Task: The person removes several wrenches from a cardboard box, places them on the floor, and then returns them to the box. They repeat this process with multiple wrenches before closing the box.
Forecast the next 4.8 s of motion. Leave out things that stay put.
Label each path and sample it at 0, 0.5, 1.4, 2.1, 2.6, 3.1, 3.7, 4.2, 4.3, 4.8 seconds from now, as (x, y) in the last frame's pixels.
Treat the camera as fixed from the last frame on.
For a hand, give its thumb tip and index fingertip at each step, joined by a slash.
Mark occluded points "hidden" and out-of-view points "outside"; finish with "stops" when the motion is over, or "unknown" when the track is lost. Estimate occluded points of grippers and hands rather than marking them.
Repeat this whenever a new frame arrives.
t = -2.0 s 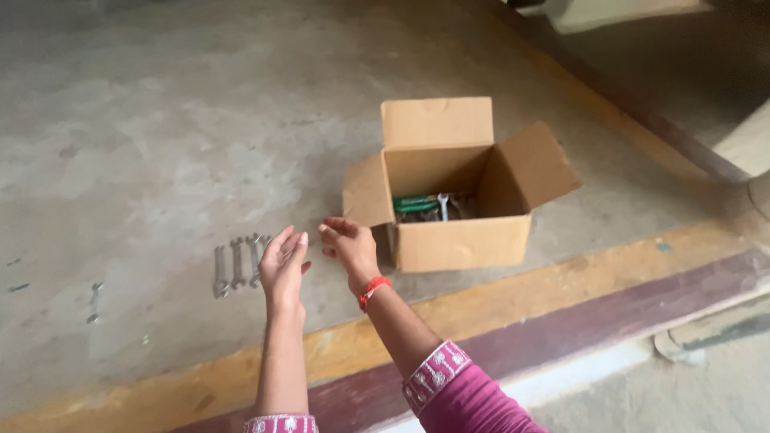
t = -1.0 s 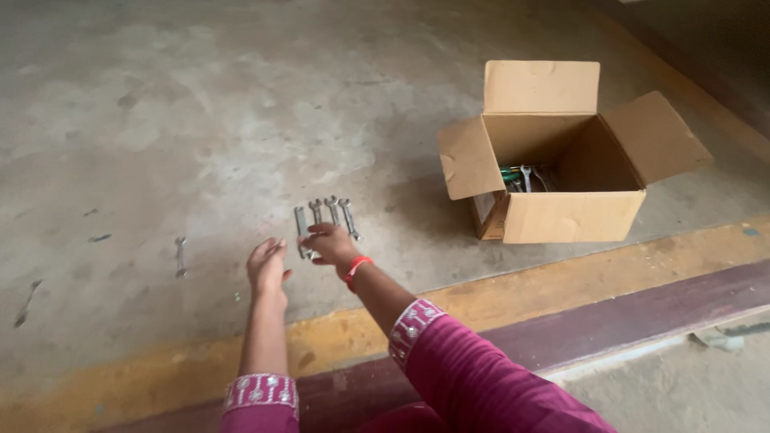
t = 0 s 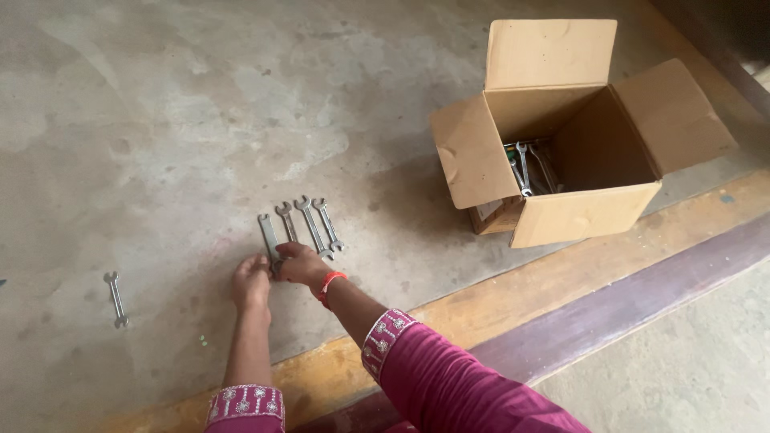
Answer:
flat wide silver wrench: (269, 239) (268, 249) (304, 237) (466, 195) (579, 150) (581, 149) hidden hidden hidden hidden
left hand: (264, 260)/(265, 257) (278, 274)/(277, 265) (300, 263)/(299, 245) (451, 222)/(445, 203) (555, 177)/(546, 160) (550, 163)/(535, 149) (553, 171)/(538, 154) (548, 172)/(536, 161) (550, 172)/(539, 159) (560, 168)/(544, 155)
right hand: (277, 271)/(277, 249) (291, 289)/(278, 261) (323, 276)/(312, 255) (477, 232)/(466, 212) (583, 176)/(569, 164) (576, 160)/(570, 153) (564, 163)/(558, 162) (552, 169)/(555, 169) (552, 157)/(557, 164) (574, 159)/(567, 156)

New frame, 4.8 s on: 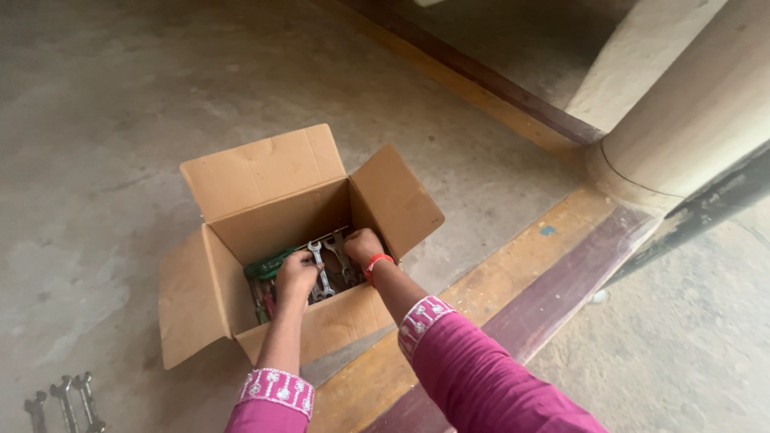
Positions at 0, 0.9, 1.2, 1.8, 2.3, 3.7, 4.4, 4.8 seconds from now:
dark steel open-ended wrench: (37, 417) (37, 417) (37, 417) (37, 417) (37, 417) outside (51, 412) (136, 355)
left hand: (322, 266)/(309, 255) (102, 362)/(87, 353) outside outside outside outside outside (135, 399)/(134, 378)
right hand: (348, 247)/(344, 245) (121, 330)/(112, 319) outside outside outside outside outside (140, 397)/(139, 383)

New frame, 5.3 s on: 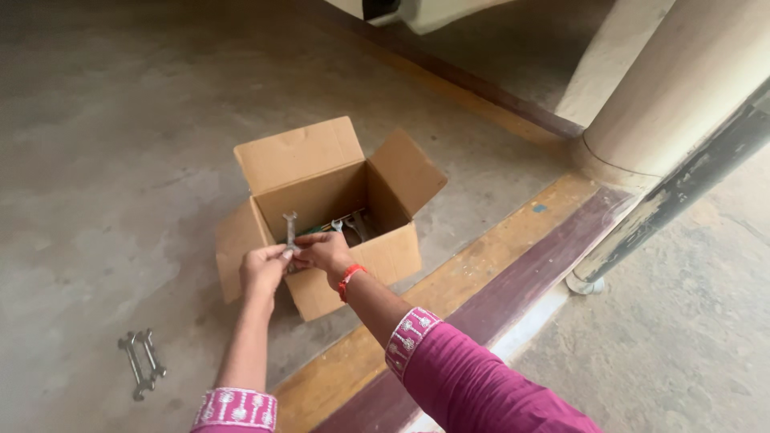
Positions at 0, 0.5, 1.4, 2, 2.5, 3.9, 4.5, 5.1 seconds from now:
dark steel open-ended wrench: (291, 235) (320, 217) hidden hidden hidden hidden hidden hidden
left hand: (290, 251)/(293, 247) (317, 222)/(319, 221) (323, 252)/(325, 251) (325, 264)/(326, 259) (321, 258)/(326, 255) (127, 322)/(127, 307) outside outside
right hand: (297, 250)/(295, 242) (325, 223)/(322, 218) (328, 240)/(335, 238) (327, 251)/(339, 247) (326, 251)/(334, 252) (143, 307)/(149, 302) outside outside

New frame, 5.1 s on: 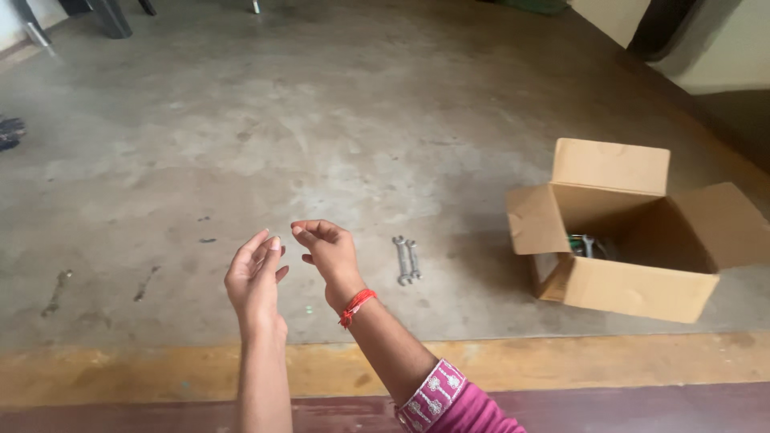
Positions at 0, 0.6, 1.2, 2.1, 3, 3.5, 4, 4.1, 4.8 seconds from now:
gold-tinted open-ended wrench: (58, 292) (58, 292) (58, 292) (58, 292) (58, 292) (58, 292) (57, 310) (51, 309) outside
left hand: (276, 244)/(267, 232) (65, 255)/(68, 244) outside outside (71, 310)/(80, 317) (92, 312)/(98, 323) (85, 333)/(92, 324) (82, 330)/(90, 322) outside/(7, 306)
right hand: (298, 229)/(295, 229) (103, 246)/(106, 244) (60, 271)/(62, 267) outside (61, 301)/(79, 307) (49, 308)/(51, 314) (41, 311)/(43, 321) (34, 315)/(37, 323) outside/(8, 306)

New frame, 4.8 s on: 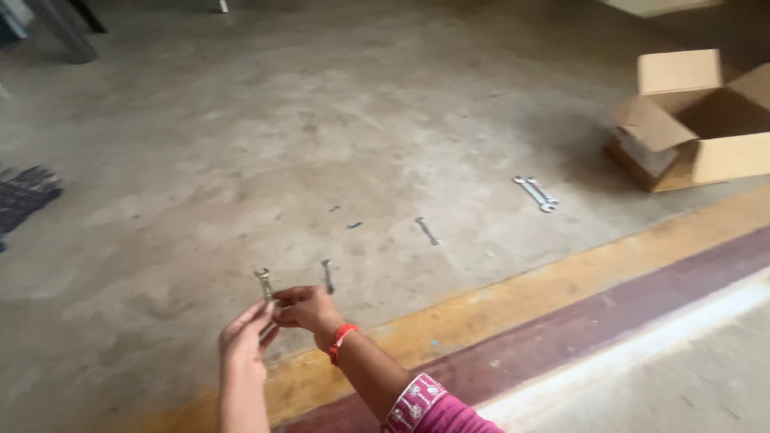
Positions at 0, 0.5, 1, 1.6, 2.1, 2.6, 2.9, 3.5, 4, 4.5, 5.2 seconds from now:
gold-tinted open-ended wrench: (267, 291) (358, 264) (446, 253) (510, 200) (619, 174) (735, 144) (756, 121) outside (756, 119) (706, 134) (675, 164)
left hand: (270, 308)/(268, 300) (357, 284)/(355, 273) (439, 276)/(434, 264) (503, 231)/(499, 213) (604, 202)/(598, 188) (717, 162)/(707, 157) (736, 143)/(729, 134) (751, 111)/(742, 107) (708, 137)/(697, 127) (669, 168)/(651, 155) (680, 164)/(661, 152)
right hand: (279, 312)/(276, 297) (368, 288)/(361, 271) (455, 273)/(443, 262) (512, 220)/(502, 212) (618, 193)/(605, 187) (726, 166)/(708, 157) (750, 139)/(732, 133) (769, 119)/(763, 114) (748, 132)/(739, 124) (696, 146)/(689, 139) (664, 165)/(668, 167)

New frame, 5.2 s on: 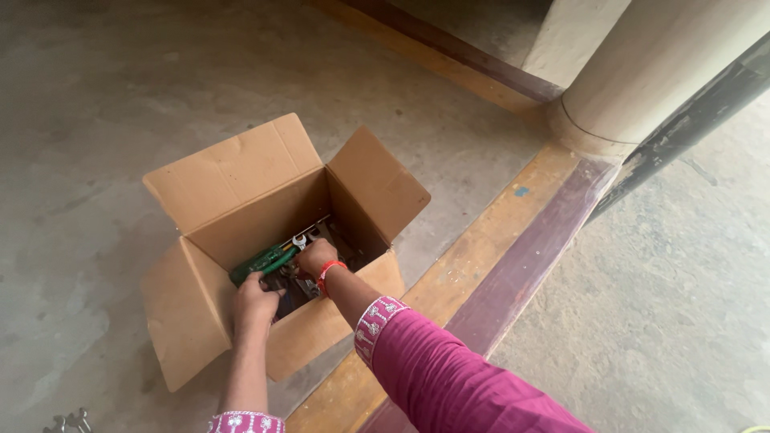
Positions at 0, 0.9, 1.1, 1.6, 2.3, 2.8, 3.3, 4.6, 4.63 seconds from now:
left hand: (283, 292)/(261, 271) (285, 287)/(264, 277) (286, 287)/(264, 277) (286, 290)/(265, 280) (273, 269)/(249, 253) (165, 328)/(149, 312) outside outside outside
right hand: (293, 266)/(302, 263) (287, 275)/(297, 272) (287, 273)/(298, 271) (287, 267)/(303, 264) (269, 248)/(276, 240) (203, 312)/(213, 294) outside/(121, 403) outside outside

